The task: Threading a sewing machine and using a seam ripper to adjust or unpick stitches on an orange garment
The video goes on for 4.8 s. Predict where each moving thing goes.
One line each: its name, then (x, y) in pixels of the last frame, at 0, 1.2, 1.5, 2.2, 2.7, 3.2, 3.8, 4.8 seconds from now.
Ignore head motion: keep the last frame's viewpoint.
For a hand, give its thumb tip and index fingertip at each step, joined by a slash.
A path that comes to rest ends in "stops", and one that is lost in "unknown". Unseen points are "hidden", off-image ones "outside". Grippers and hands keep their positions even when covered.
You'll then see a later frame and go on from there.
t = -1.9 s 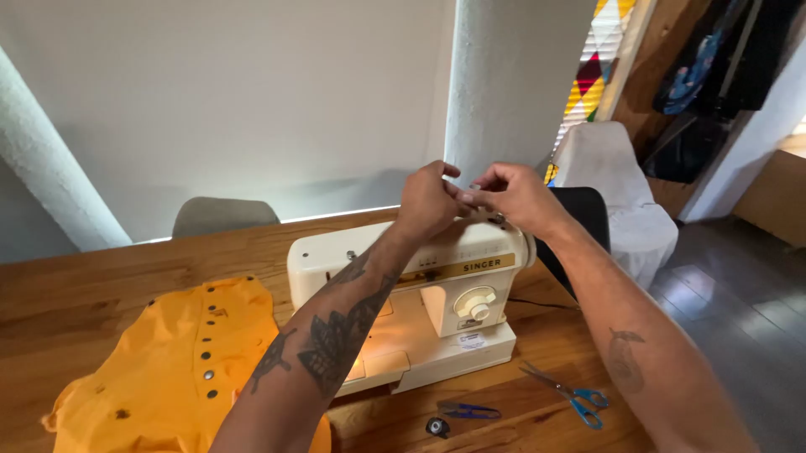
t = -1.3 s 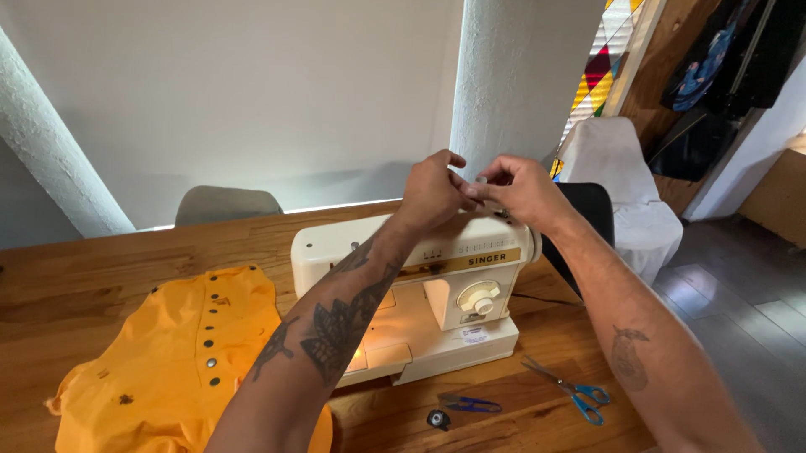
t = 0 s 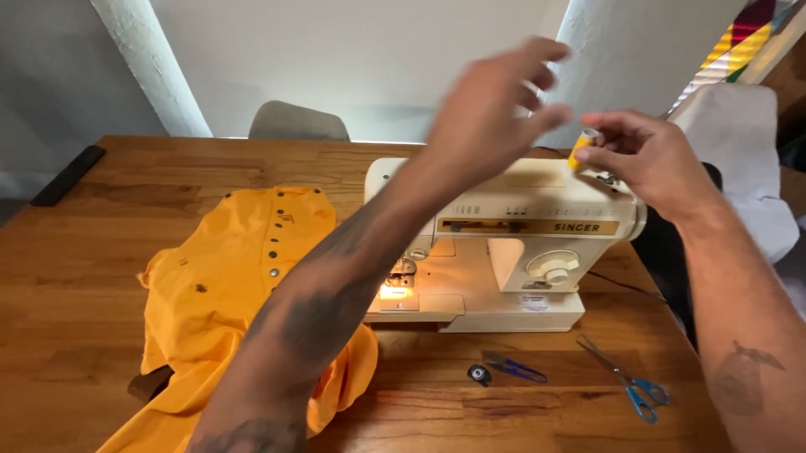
left hand: (568, 116)/(567, 59) (267, 245)/(272, 250) (132, 265)/(126, 264) (575, 180)/(572, 129) (588, 159)/(577, 116) (583, 159)/(572, 115) (570, 158)/(571, 136) (582, 168)/(580, 156)
right hand: (576, 158)/(580, 124) (568, 152)/(576, 122) (569, 153)/(576, 125) (585, 147)/(596, 139) (583, 138)/(593, 123) (587, 136)/(580, 128) (577, 139)/(588, 136) (579, 142)/(587, 137)

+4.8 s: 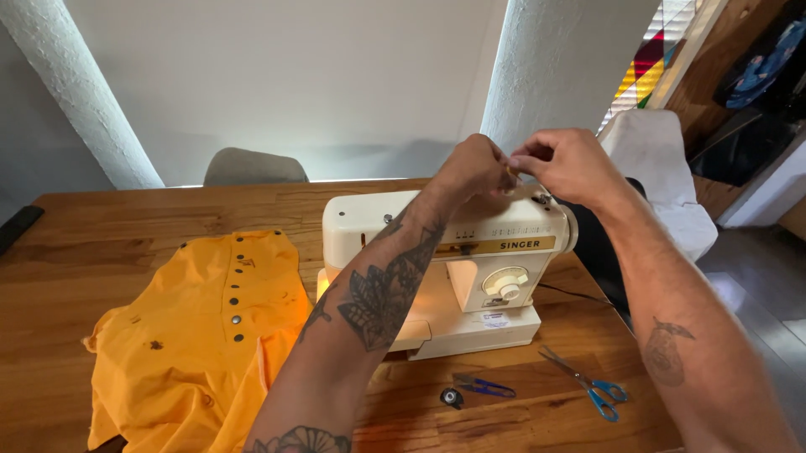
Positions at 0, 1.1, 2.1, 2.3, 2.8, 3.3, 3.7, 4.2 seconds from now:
blue thread snips: (485, 386) (485, 386) (479, 380) (400, 352) (337, 308) (359, 392) (397, 418) (407, 416)
left hand: (515, 188)/(513, 178) (333, 323)/(319, 301) (326, 313)/(322, 304) (327, 314)/(322, 304) (325, 314)/(324, 309) (277, 334)/(282, 328) (348, 310)/(333, 295) (335, 298)/(326, 299)
right hand: (507, 167)/(514, 161) (505, 181)/(503, 155) (489, 382)/(487, 380) (404, 369)/(406, 342) (345, 320)/(352, 305) (367, 408)/(369, 386) (400, 445)/(397, 404) (419, 440)/(418, 411)

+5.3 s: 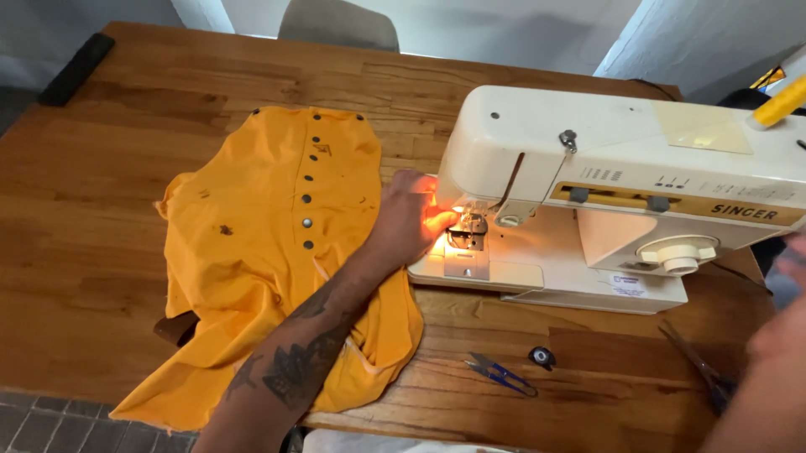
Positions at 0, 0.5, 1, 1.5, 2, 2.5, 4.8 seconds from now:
black bobbin case: (542, 357) (542, 357) (542, 357) (542, 357) (545, 360) (509, 378) (486, 371)
small metal bobbin: (540, 356) (540, 356) (540, 356) (540, 356) (542, 359) (508, 379) (486, 369)
left hand: (453, 216)/(438, 192) (454, 219)/(436, 208) (416, 210)/(416, 213) (415, 207)/(416, 206) (465, 319)/(460, 308) (503, 382)/(503, 366) (451, 276)/(438, 283)
right hand: (778, 257)/(779, 243) outside/(801, 133) outside/(791, 169) (561, 364)/(557, 338) (537, 373)/(545, 349) (520, 392)/(517, 353) unknown

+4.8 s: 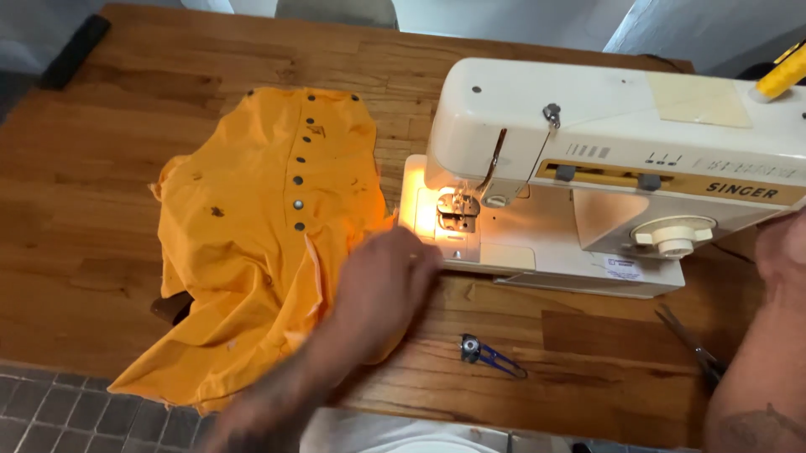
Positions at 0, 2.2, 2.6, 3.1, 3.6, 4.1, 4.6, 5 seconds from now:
black bobbin case: (470, 349) (470, 349) (470, 349) (470, 349) (470, 349) (471, 348) (484, 341) (487, 345)
small metal bobbin: (470, 346) (470, 346) (470, 346) (470, 346) (470, 346) (471, 346) (485, 341) (487, 348)
left hand: (436, 255)/(424, 262) (417, 201)/(402, 212) (427, 204)/(404, 209) (378, 196)/(378, 202) (378, 205)/(380, 209) (440, 276)/(432, 270) (477, 342)/(478, 323) (477, 351)/(476, 331)

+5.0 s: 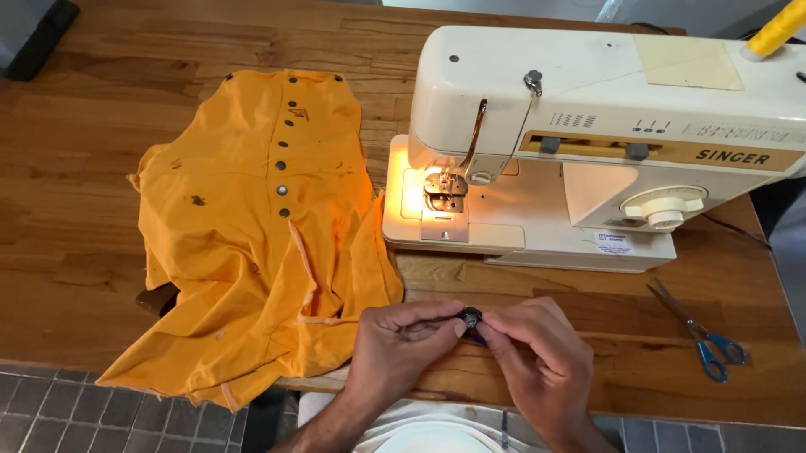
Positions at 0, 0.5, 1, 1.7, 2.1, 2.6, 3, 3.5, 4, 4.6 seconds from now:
black bobbin case: (470, 318) (471, 331) (473, 340) (480, 350) (482, 355) (470, 347) (462, 335) (457, 335) (459, 348) (485, 338)
small metal bobbin: (470, 321) (470, 330) (472, 337) (483, 351) (485, 357) (469, 346) (459, 334) (458, 340) (457, 346) (478, 340)
left hand: (462, 325)/(462, 305) (464, 332)/(464, 314) (463, 338)/(464, 322) (472, 359)/(466, 343) (473, 365)/(467, 344) (467, 347)/(461, 328) (459, 332)/(461, 316) (458, 324)/(468, 303) (480, 330)/(470, 291) (471, 349)/(467, 317)
right hand: (482, 326)/(487, 323) (501, 321)/(503, 318) (512, 335)/(512, 333) (485, 365)/(488, 333) (483, 370)/(488, 341) (492, 352)/(491, 343) (498, 336)/(497, 332) (519, 341)/(509, 340) (466, 364)/(475, 352) (469, 357)/(494, 320)

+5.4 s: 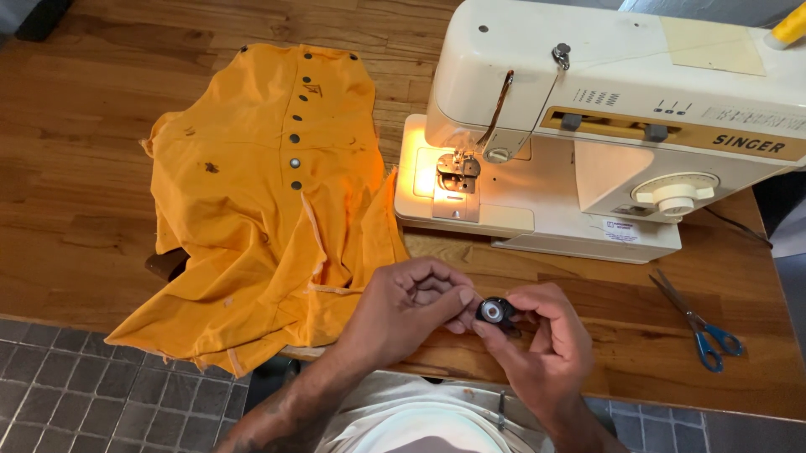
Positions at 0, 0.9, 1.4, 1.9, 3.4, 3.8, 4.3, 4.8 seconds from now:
black bobbin case: (496, 313) (481, 293) (457, 278) (469, 259) (448, 165) (450, 168) (444, 168) (443, 163)
small metal bobbin: (492, 312) (487, 301) (562, 306) hidden hidden hidden hidden hidden
left hand: (472, 293)/(470, 294) (473, 297)/(467, 287) (448, 289)/(448, 265) (462, 280)/(453, 249) (435, 174)/(439, 167) (437, 178)/(439, 163) (431, 175)/(430, 159) (429, 172)/(429, 171)
right hand: (481, 323)/(514, 303) (477, 309)/(492, 283) (543, 309)/(556, 293) (496, 294)/(507, 269) (467, 187)/(458, 179) (459, 178)/(456, 172) (453, 176)/(462, 180) (463, 187)/(466, 196)

